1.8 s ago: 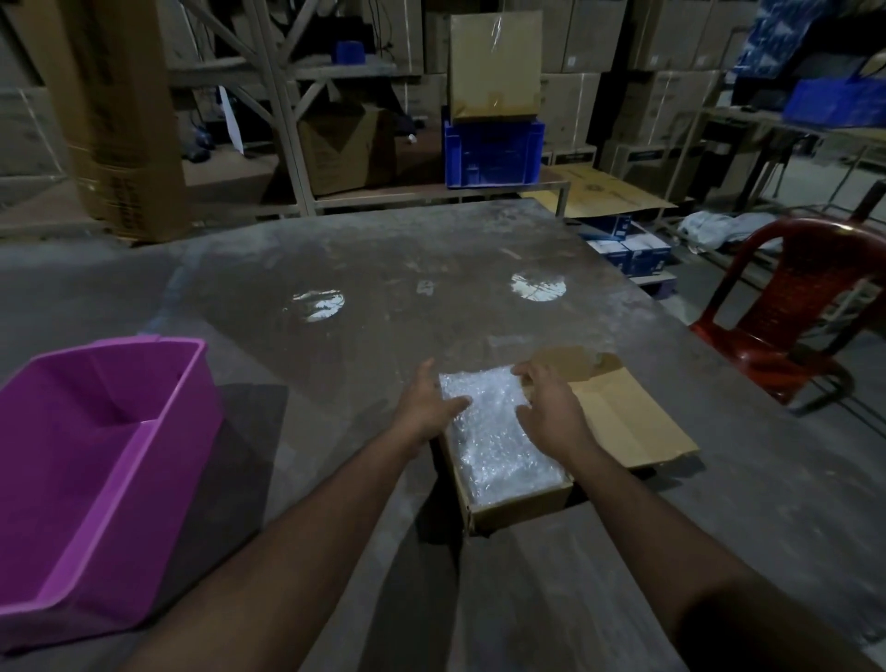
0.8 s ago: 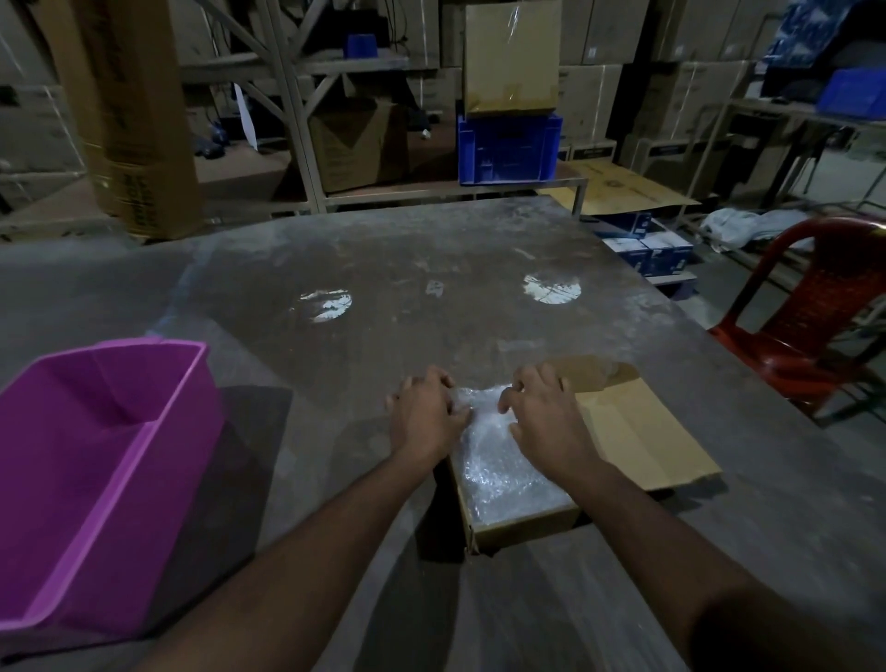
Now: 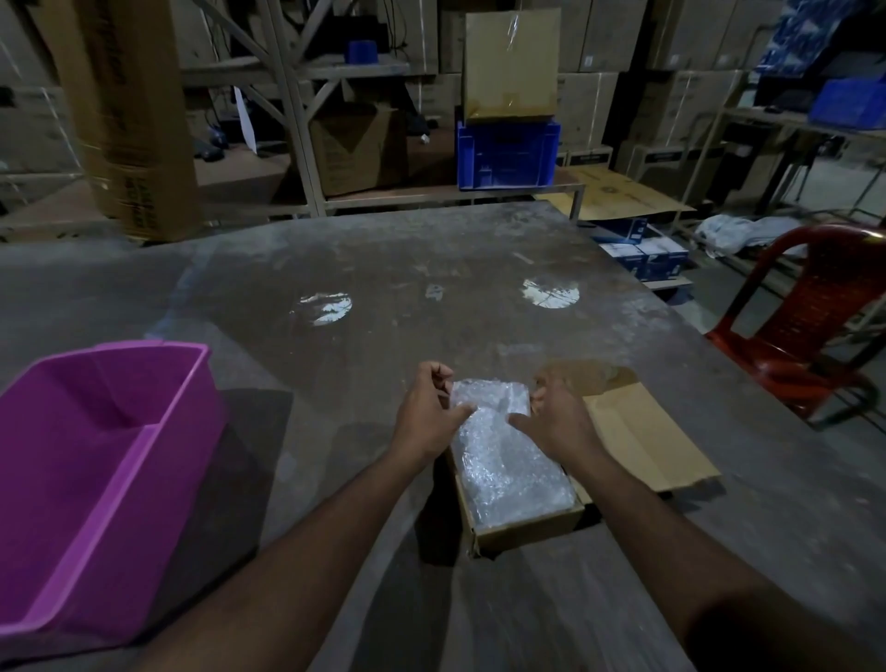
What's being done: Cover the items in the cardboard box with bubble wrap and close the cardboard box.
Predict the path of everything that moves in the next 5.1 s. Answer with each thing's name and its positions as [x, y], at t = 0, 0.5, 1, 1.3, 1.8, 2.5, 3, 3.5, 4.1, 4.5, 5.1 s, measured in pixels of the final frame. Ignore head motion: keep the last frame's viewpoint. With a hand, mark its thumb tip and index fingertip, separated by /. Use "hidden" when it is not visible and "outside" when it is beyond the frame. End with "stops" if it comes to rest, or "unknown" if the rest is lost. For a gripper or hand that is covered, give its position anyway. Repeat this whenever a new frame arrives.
clear bubble wrap sheet: [504, 454] [503, 454] [506, 465] [506, 469] [508, 471] [507, 472] [507, 476] [507, 472] [506, 472] [507, 476] [505, 465]
left hand: [475, 404]/[451, 376] [467, 401]/[441, 369] [485, 427]/[479, 424] [487, 430]/[482, 412] [478, 424]/[468, 413] [482, 433]/[468, 415] [477, 432]/[467, 408] [479, 434]/[476, 411] [477, 442]/[469, 412] [475, 443]/[477, 411] [462, 444]/[466, 411]
right hand: [506, 418]/[533, 386] [512, 414]/[524, 394] [516, 424]/[488, 408] [512, 424]/[482, 410] [515, 418]/[493, 404] [514, 427]/[496, 414] [504, 429]/[472, 416] [518, 420]/[496, 410] [519, 414]/[499, 404] [508, 425]/[478, 410] [538, 497]/[540, 488]

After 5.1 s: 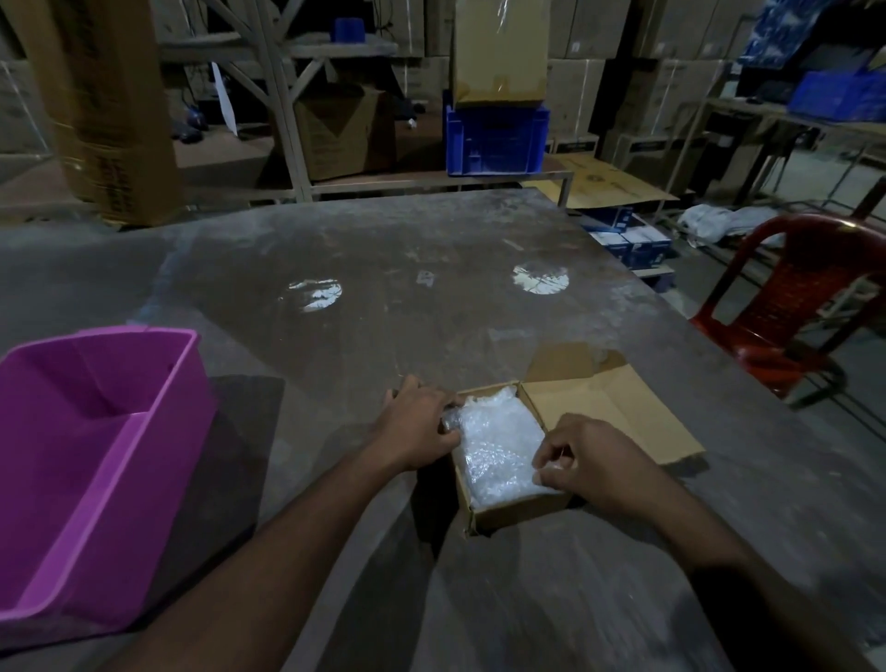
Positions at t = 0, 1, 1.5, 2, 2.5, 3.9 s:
small brown cardboard box with hinged lid: [545, 441] [545, 440] [544, 441] [546, 440] [544, 440] [504, 416]
left hand: [458, 426]/[461, 394] [485, 452]/[463, 401] [451, 423]/[444, 423] [455, 417]/[455, 399] [438, 399]/[436, 379] [446, 385]/[438, 377]
right hand: [533, 475]/[536, 466] [543, 478]/[523, 480] [502, 487]/[464, 480] [546, 479]/[523, 482] [624, 458]/[644, 457] [570, 411]/[575, 386]

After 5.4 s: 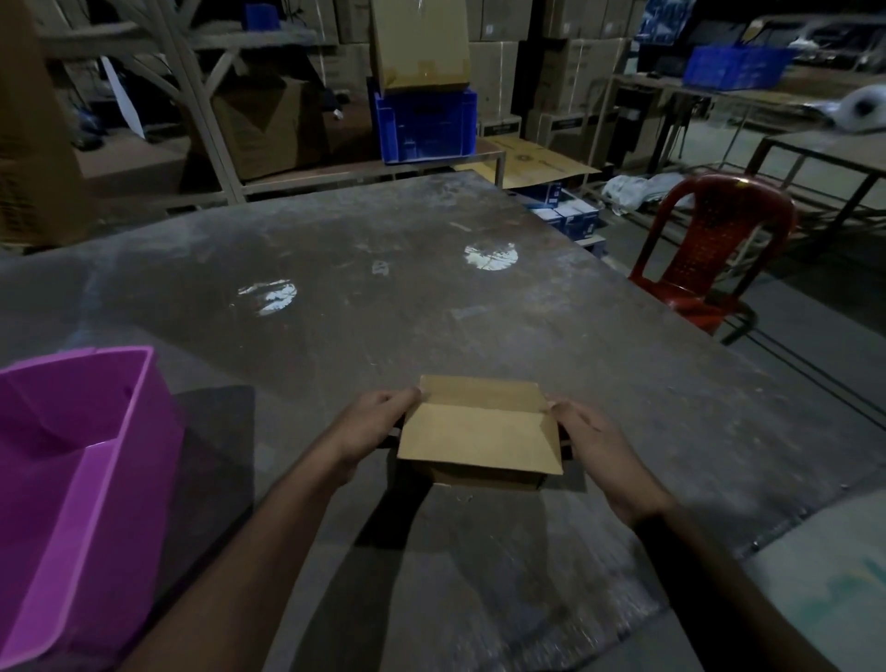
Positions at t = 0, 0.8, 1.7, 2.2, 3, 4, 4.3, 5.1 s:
left hand: [421, 388]/[430, 414] [419, 411]/[436, 400] [420, 433]/[425, 418] [423, 405]/[430, 404] [419, 397]/[424, 400] [418, 419]/[418, 416] [420, 432]/[422, 423] [525, 447]/[533, 417]
right hand: [554, 399]/[529, 405] [541, 421]/[529, 405] [534, 436]/[542, 418] [536, 420]/[540, 404] [535, 483]/[532, 412] [541, 471]/[528, 420] [562, 475]/[533, 434] [542, 487]/[543, 483]

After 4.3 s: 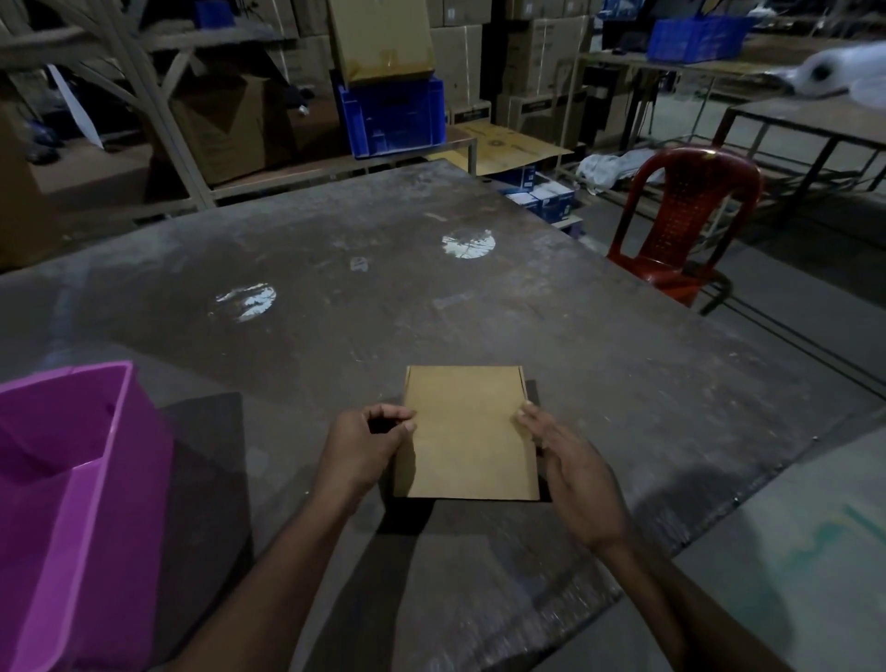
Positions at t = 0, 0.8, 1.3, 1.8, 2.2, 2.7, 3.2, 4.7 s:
left hand: [409, 423]/[411, 414] [512, 428]/[518, 398] [519, 444]/[523, 407] [493, 445]/[500, 400] [420, 474]/[401, 415] [420, 478]/[404, 456] [425, 489]/[416, 472] [430, 483]/[420, 402]
right hand: [549, 452]/[519, 415] [531, 465]/[532, 461] [523, 477]/[533, 461] [528, 471]/[538, 464] [539, 455]/[547, 433] [443, 513]/[425, 418] [449, 506]/[426, 419] [530, 464]/[530, 398]

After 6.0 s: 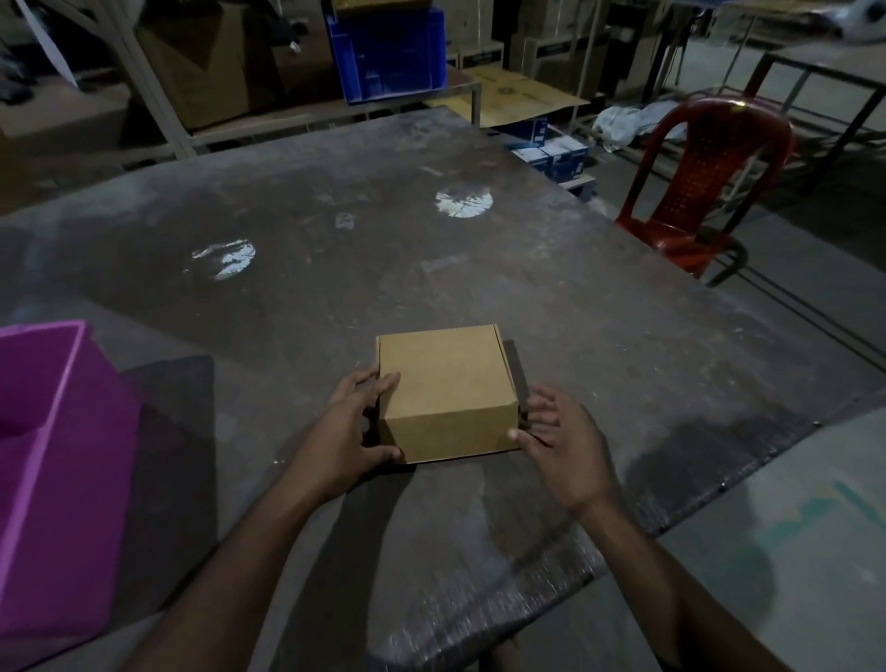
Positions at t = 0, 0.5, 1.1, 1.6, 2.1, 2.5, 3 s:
small brown cardboard box with hinged lid: [444, 392] [444, 386] [442, 379] [441, 374] [402, 385] [378, 383] [379, 391]
left hand: [399, 456]/[393, 372] [402, 447]/[393, 368] [396, 437]/[393, 372] [413, 417]/[392, 415] [424, 438]/[344, 388] [376, 450]/[324, 386] [376, 441]/[339, 398]
right hand: [511, 435]/[528, 386] [493, 432]/[482, 365] [493, 424]/[485, 380] [480, 348]/[488, 321] [423, 434]/[439, 352] [395, 428]/[406, 358] [403, 426]/[394, 373]

